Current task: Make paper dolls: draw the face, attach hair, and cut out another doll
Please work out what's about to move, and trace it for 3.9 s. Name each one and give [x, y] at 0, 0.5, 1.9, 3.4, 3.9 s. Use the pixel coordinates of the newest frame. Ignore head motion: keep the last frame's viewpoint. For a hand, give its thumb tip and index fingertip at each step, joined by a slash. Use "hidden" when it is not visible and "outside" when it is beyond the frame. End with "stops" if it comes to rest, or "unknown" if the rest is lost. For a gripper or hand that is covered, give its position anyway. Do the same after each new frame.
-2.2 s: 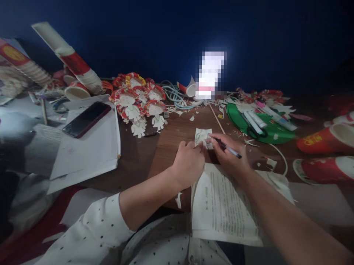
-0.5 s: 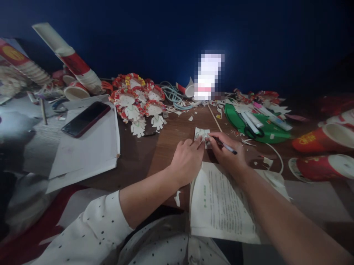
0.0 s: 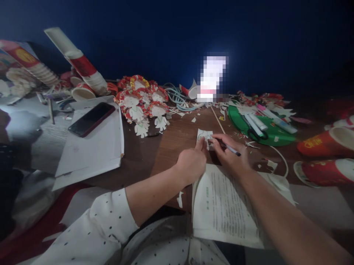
black and clear pen: [226, 146] [230, 146] [216, 128] [219, 127] [222, 126]
left hand: [199, 156]/[204, 141] [201, 155]/[204, 142] [200, 156]/[201, 152] [200, 155]/[204, 143] [200, 154]/[203, 142]
right hand: [214, 140]/[211, 136] [215, 139]/[213, 132] [203, 133]/[201, 135] [205, 130]/[204, 131] [207, 129]/[207, 130]

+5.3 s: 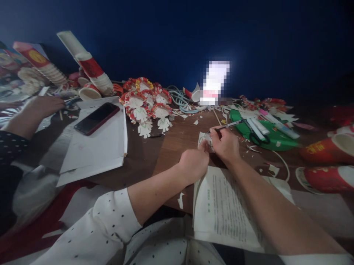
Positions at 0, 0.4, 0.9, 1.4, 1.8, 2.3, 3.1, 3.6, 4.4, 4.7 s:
black and clear pen: [226, 127] [230, 127] [237, 132] [233, 133] [230, 134] [230, 137] [221, 144] [222, 143] stops
left hand: [201, 157]/[206, 145] [201, 157]/[206, 145] [200, 157]/[205, 144] [200, 157]/[206, 145] [201, 157]/[206, 145] [200, 157]/[206, 144] [202, 154]/[207, 143] [203, 149]/[207, 141] stops
right hand: [211, 129]/[210, 130] [217, 128]/[215, 128] [220, 132]/[218, 131] [217, 132]/[215, 133] [216, 133]/[213, 138] [219, 133]/[216, 129] [216, 139]/[211, 134] [216, 139]/[211, 134] [217, 137]/[214, 131] [217, 137]/[213, 131]

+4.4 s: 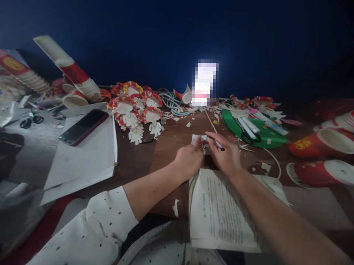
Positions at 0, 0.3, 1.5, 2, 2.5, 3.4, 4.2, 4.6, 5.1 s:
black and clear pen: [215, 142] [215, 142] [226, 137] [220, 143] [217, 145] [216, 146] [229, 141] [227, 139] [223, 139]
right hand: [209, 139]/[206, 133] [209, 139]/[205, 133] [212, 135]/[211, 135] [211, 139]/[207, 135] [210, 142]/[206, 138] [209, 142]/[206, 137] [218, 134]/[214, 130] [213, 136]/[212, 136] [209, 137]/[209, 138]

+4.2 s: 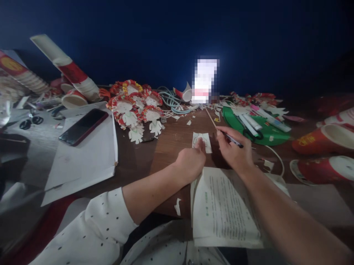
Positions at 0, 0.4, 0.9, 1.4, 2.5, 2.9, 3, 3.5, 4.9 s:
black and clear pen: [231, 138] [228, 137] [224, 137] [222, 137] [226, 137] [229, 153] [232, 155] [224, 161] [223, 163]
right hand: [219, 132]/[215, 128] [215, 134]/[213, 134] [211, 135]/[210, 136] [210, 136]/[210, 137] [213, 138]/[211, 138] [217, 145]/[212, 140] [221, 148]/[216, 139] [217, 153]/[213, 148] [216, 156]/[212, 152]

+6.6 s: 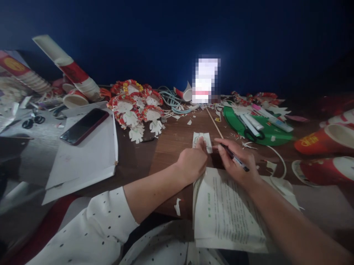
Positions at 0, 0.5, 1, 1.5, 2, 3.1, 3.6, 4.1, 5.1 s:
black and clear pen: [233, 156] [225, 158] [226, 158] [225, 157] [230, 155] [217, 139] [215, 138] [214, 140] [213, 136]
left hand: [200, 157]/[204, 142] [201, 159]/[205, 143] [201, 159]/[204, 142] [200, 159]/[204, 142] [200, 159]/[204, 141] [200, 157]/[202, 148] unknown
right hand: [220, 148]/[216, 140] [216, 153]/[210, 146] [216, 153]/[210, 146] [216, 153]/[209, 146] [218, 150]/[213, 142] [203, 135]/[204, 136] [201, 136]/[202, 138] [200, 137]/[201, 141] [199, 137]/[201, 141]

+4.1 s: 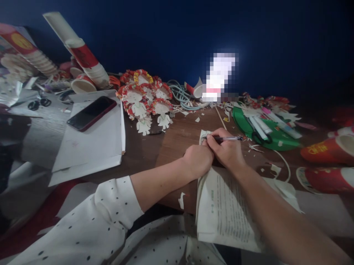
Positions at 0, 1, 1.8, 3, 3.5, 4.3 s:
black and clear pen: [223, 139] [223, 135] [239, 138] [237, 138] [235, 141] [234, 142]
left hand: [207, 155]/[206, 152] [206, 155]/[204, 156] [203, 153]/[210, 140] stops
right hand: [209, 135]/[210, 139] [208, 135]/[210, 139] [225, 133]/[225, 137] [223, 134]/[224, 138] [222, 139]/[223, 142] [222, 140]/[224, 144]

